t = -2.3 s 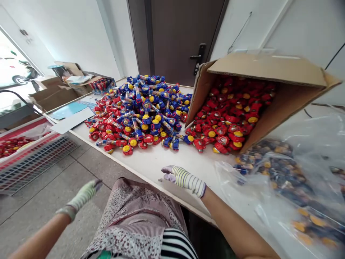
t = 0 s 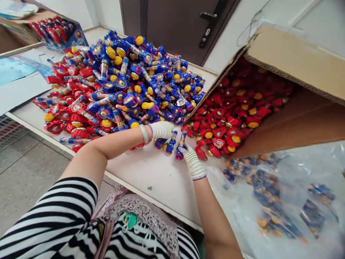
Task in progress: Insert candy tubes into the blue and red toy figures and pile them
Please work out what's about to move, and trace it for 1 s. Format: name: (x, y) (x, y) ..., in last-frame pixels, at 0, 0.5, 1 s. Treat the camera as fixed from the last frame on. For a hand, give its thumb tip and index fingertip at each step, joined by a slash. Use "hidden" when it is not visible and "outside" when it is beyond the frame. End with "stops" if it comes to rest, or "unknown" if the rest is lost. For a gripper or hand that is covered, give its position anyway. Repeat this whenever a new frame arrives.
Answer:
bunch of blue toy figures: (170, 143) (171, 131) (172, 116)

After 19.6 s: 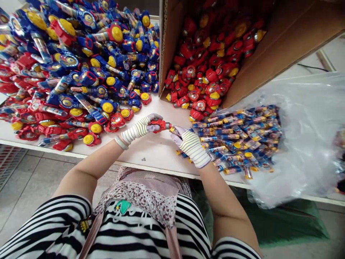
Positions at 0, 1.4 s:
right hand: (173, 135)/(172, 127) outside

